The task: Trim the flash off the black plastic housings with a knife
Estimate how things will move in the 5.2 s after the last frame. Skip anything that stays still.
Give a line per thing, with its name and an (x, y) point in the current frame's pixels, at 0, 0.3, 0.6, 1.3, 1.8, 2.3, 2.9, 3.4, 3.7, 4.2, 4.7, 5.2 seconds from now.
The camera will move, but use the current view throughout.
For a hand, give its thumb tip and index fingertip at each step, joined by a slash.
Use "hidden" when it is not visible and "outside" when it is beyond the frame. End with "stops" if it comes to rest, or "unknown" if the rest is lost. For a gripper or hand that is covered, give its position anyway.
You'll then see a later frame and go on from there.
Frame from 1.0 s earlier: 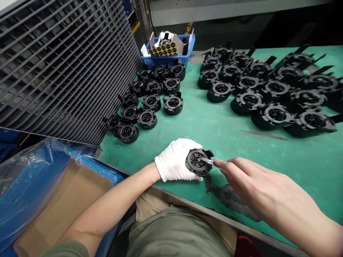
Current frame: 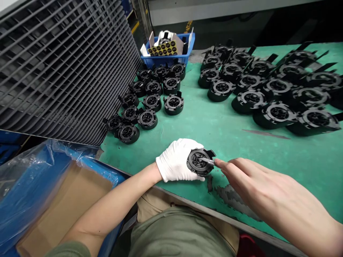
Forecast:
slim trimming knife: (212, 162) (212, 162) (209, 169) (211, 160) (209, 159) (214, 159) (212, 162) (214, 165) (214, 162) (214, 165) (213, 164) (229, 171)
left hand: (208, 182)/(202, 160) (208, 183)/(202, 160) (208, 182)/(203, 158) (209, 184)/(201, 159) (210, 184)/(201, 160) (210, 185)/(198, 162) (213, 190)/(201, 162) (214, 189)/(205, 162) (213, 189)/(201, 162) (213, 189)/(200, 163) (214, 189)/(199, 163) (205, 181)/(200, 148)
right hand: (241, 178)/(217, 164) (246, 176)/(218, 164) (233, 179)/(215, 174) (239, 165)/(217, 161) (243, 165)/(213, 159) (245, 170)/(215, 160) (230, 171)/(213, 161) (236, 172)/(216, 164) (240, 174)/(217, 163) (241, 178)/(214, 165) (237, 175)/(214, 165) (229, 180)/(221, 168)

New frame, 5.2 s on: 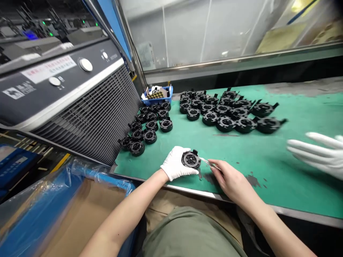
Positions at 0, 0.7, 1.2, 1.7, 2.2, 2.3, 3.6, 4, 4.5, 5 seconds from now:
round black plastic housing: (191, 160) (194, 164) (195, 172) (196, 173) (196, 173) (196, 173) (195, 172) (195, 171) (191, 161) (190, 158)
slim trimming knife: (211, 163) (201, 159) (201, 162) (201, 163) (201, 162) (201, 162) (202, 162) (203, 161) (215, 151) (220, 152)
left hand: (199, 178)/(190, 154) (203, 183)/(195, 161) (197, 190)/(200, 162) (198, 189)/(199, 164) (198, 189)/(200, 163) (198, 189)/(200, 163) (197, 190)/(199, 164) (197, 190)/(199, 164) (199, 178)/(195, 155) (196, 175)/(190, 153)
right hand: (211, 169)/(206, 164) (208, 163)/(201, 159) (213, 164)/(201, 160) (215, 163)/(202, 162) (215, 160)/(203, 160) (215, 160)/(203, 160) (217, 164)/(201, 159) (214, 158)/(199, 158) (221, 158)/(213, 148) (222, 154)/(219, 150)

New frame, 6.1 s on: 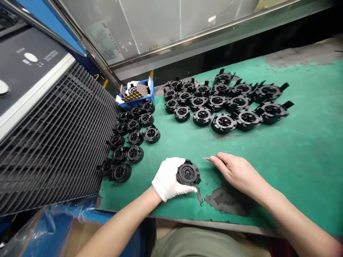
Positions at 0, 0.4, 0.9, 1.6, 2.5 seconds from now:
round black plastic housing: (188, 173) (186, 175) (186, 174) (195, 169) (191, 169)
slim trimming knife: (210, 159) (217, 152) (215, 155) (221, 173) (230, 162)
left hand: (202, 194)/(188, 167) (196, 195)/(180, 169) (187, 184)/(179, 159) (211, 192)/(187, 154) (198, 179)/(188, 154)
right hand: (208, 157)/(222, 168) (213, 154)/(214, 153) (204, 157)/(208, 151) (225, 180)/(215, 169) (220, 167)/(222, 159)

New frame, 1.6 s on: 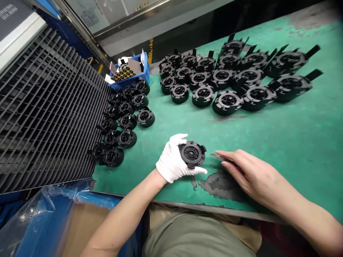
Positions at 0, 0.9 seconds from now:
slim trimming knife: (221, 158) (232, 147)
left hand: (207, 176)/(184, 138) (194, 164)/(185, 139)
right hand: (224, 165)/(214, 153) (219, 152)/(223, 144)

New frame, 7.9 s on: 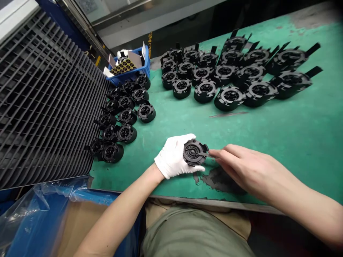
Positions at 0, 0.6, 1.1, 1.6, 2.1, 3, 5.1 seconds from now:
round black plastic housing: (195, 153) (194, 151) (195, 151) (193, 151) (194, 154) (186, 157) (206, 157)
slim trimming knife: (208, 154) (207, 152) (208, 151) (207, 152) (210, 158) (201, 160) (219, 155)
left hand: (206, 173)/(194, 136) (206, 172)/(194, 136) (205, 172)/(193, 136) (203, 171)/(193, 137) (205, 170)/(188, 139) (194, 172)/(192, 143) (215, 177)/(214, 145)
right hand: (221, 160)/(209, 153) (222, 147)/(216, 151) (228, 151)/(216, 157) (228, 155)/(217, 160) (237, 170)/(214, 162) (216, 168)/(210, 168) (240, 156)/(228, 159)

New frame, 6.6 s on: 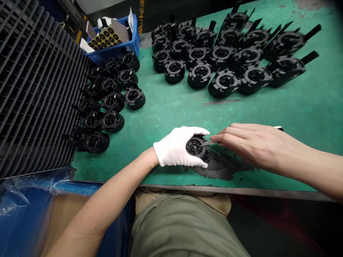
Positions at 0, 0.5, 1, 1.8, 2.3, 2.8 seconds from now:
slim trimming knife: (211, 143) (208, 145) (213, 147) (212, 148) (212, 151) (212, 152)
right hand: (232, 137)/(210, 140) (236, 145)/(216, 149) (240, 151)/(217, 150) (240, 155)/(217, 152) (240, 160)/(218, 158) (241, 167)/(218, 165)

